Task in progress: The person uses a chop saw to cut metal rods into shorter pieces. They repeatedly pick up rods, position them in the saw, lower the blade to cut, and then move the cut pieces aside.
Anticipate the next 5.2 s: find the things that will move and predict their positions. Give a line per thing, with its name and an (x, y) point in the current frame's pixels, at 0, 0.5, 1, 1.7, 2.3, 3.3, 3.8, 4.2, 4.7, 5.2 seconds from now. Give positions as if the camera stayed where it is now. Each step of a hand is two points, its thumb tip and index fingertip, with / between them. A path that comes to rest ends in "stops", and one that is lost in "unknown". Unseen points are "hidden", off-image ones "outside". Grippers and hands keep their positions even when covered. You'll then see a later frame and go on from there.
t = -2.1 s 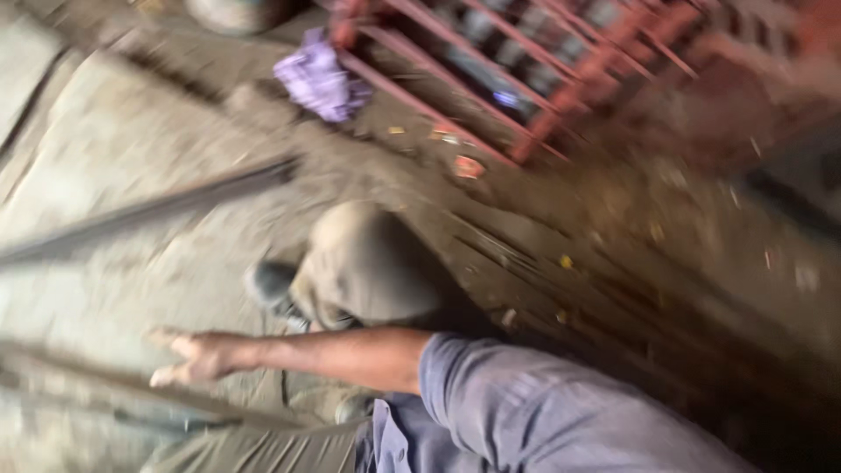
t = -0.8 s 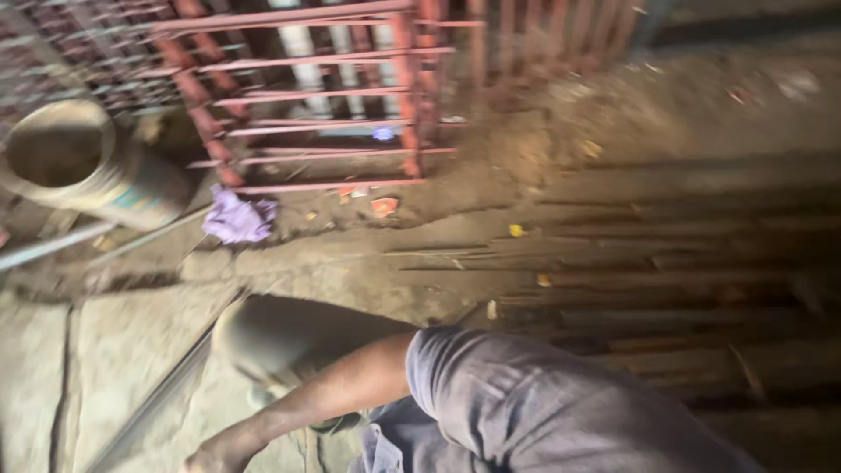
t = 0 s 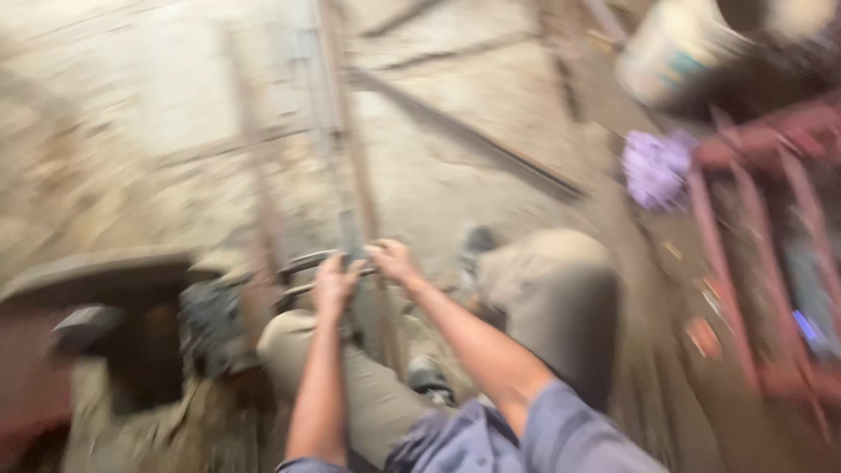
vise screw with crank handle: hidden (318, 282) (319, 294) (356, 280) (365, 288) (357, 288) stops
left hand: (359, 263)/(341, 254) (373, 259)/(349, 253) (375, 266)/(353, 256) (333, 311)/(299, 310) (335, 322)/(289, 322) (337, 320)/(289, 322) (339, 319)/(289, 319) (339, 321)/(289, 322) stops
right hand: (368, 249)/(368, 248) (373, 256)/(387, 247) (354, 294)/(355, 271) (396, 247)/(383, 262) (416, 236)/(406, 246) (387, 261)/(388, 251) (383, 278)/(388, 270) (396, 281)/(391, 267) (385, 274)/(390, 280) (398, 264)/(399, 251)

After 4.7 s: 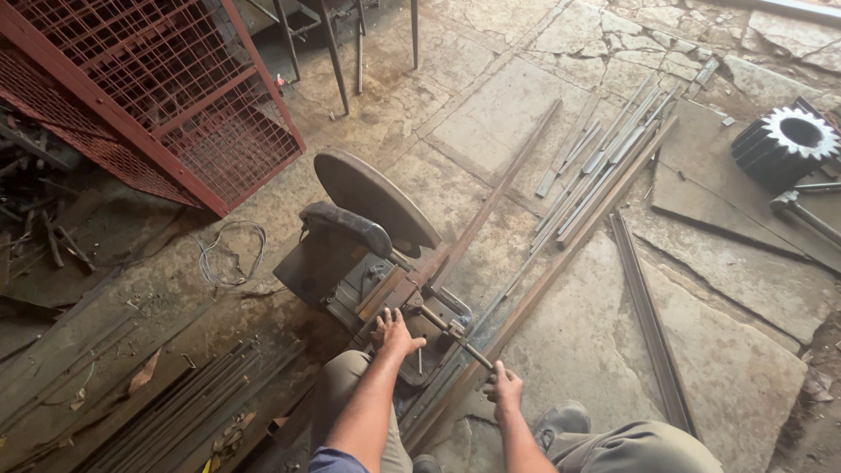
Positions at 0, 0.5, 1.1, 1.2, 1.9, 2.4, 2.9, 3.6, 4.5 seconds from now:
vise screw with crank handle: (460, 339) (460, 341) (455, 327) (451, 331) (449, 327) (448, 329) (454, 332) (456, 332) (448, 324)
right hand: (495, 354)/(490, 360) (512, 359)/(520, 349) (496, 341)/(498, 348) (493, 342)/(498, 348) (580, 262)/(623, 221) (454, 348)/(462, 333) (487, 358)/(481, 337) (527, 344)/(524, 350) (504, 337)/(497, 346)

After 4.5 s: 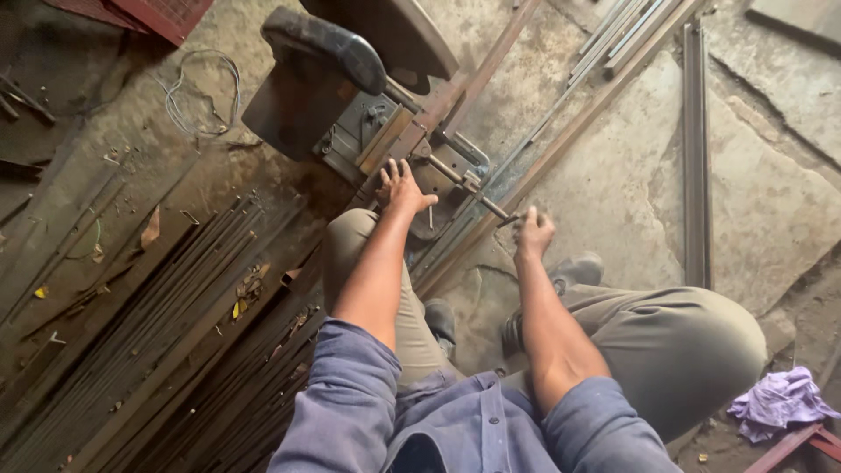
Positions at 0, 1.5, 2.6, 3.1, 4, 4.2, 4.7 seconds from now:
right hand: (532, 205)/(523, 215) (531, 205)/(512, 208) (528, 217)/(530, 210) (515, 221)/(514, 215) (498, 223)/(512, 214) (505, 220)/(504, 217) (523, 215)/(498, 229)

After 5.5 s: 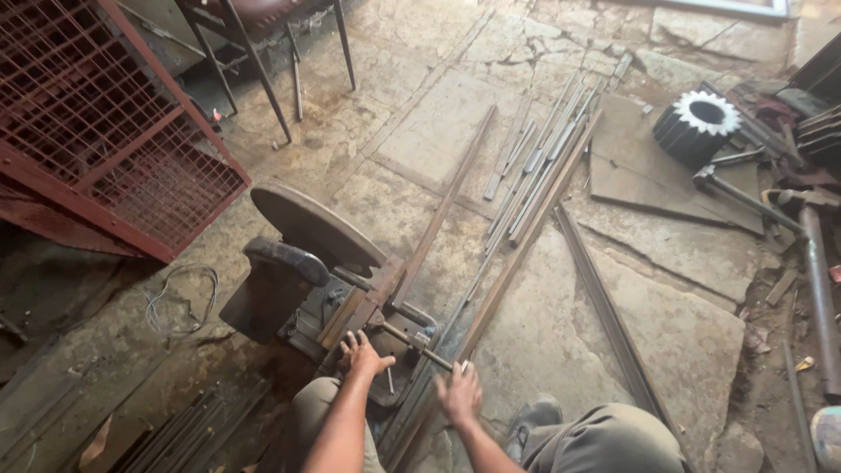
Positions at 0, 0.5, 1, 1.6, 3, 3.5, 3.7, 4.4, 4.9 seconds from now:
left hand: (397, 361)/(358, 324) (397, 364)/(357, 329) (398, 365)/(357, 329) (397, 365)/(358, 329) (398, 338)/(368, 318) (437, 367)/(423, 374) (447, 375)/(428, 380) (459, 371)/(452, 364) (450, 368)/(448, 368)
right hand: (439, 381)/(462, 360) (451, 389)/(452, 369) (444, 377)/(454, 365) (466, 358)/(459, 373) (446, 385)/(451, 360) (449, 381)/(453, 360) (446, 379)/(453, 355) (449, 391)/(450, 364) (440, 387)/(444, 379)

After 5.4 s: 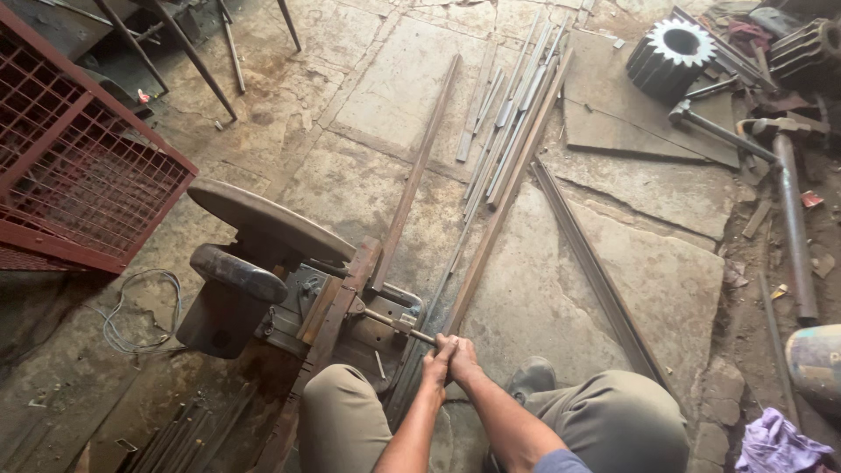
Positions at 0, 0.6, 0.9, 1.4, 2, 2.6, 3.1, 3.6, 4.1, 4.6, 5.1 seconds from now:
chop saw head with blade and handle: (254, 255) (254, 255) (254, 255) (254, 255) (254, 255) (254, 255) (254, 255) (254, 255) (246, 269) (239, 278) (251, 257)
left hand: (455, 337)/(453, 341) (458, 334)/(442, 342) (454, 332)/(444, 346) (457, 336)/(439, 327) outside outside outside (418, 409)/(385, 358) (276, 251)/(252, 265) (266, 256)/(242, 266) (271, 239)/(254, 262)
right hand: (437, 337)/(441, 348) (437, 335)/(442, 347) (434, 357)/(437, 350) (430, 343)/(433, 331) (431, 322)/(447, 309) (437, 323)/(450, 311) (437, 325)/(450, 314) (492, 245)/(473, 235) (832, 362)/(789, 337) (822, 386)/(796, 367) (670, 318)/(661, 315)

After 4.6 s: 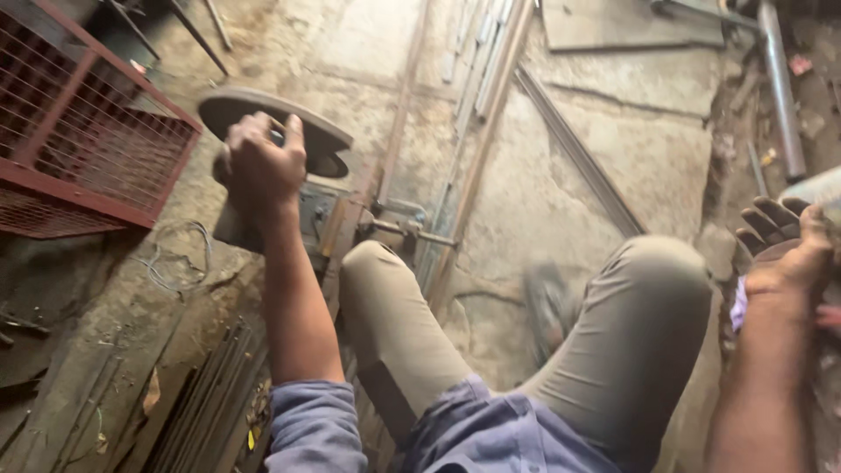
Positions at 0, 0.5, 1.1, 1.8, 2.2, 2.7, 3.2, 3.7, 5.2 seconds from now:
chop saw head with blade and handle: (271, 142) (280, 115) (279, 106) (300, 97) (303, 98) (300, 130) (300, 146) (289, 145) (281, 132)
dark steel angle bar: (589, 168) (589, 168) (589, 168) (590, 151) (591, 168) (565, 203) (553, 209) (526, 195) (416, 206)
dark steel angle bar: (597, 163) (597, 163) (597, 163) (595, 149) (593, 169) (566, 203) (555, 206) (527, 194) (574, 223)
left hand: (293, 120)/(272, 131) (297, 97)/(283, 125) (275, 134)/(283, 161) (292, 114)/(298, 140) (302, 113)/(302, 140) (304, 123)/(300, 152) (311, 132)/(304, 153) (279, 121)/(227, 132) (267, 116)/(223, 152)
right hand: (820, 213)/(796, 202) (676, 182)/(667, 181) (598, 162)/(609, 155) (593, 176)/(604, 166) (594, 193)/(599, 191) (577, 229)/(579, 223) (582, 221)/(571, 197) (564, 235)/(552, 213) (472, 239)/(471, 225)

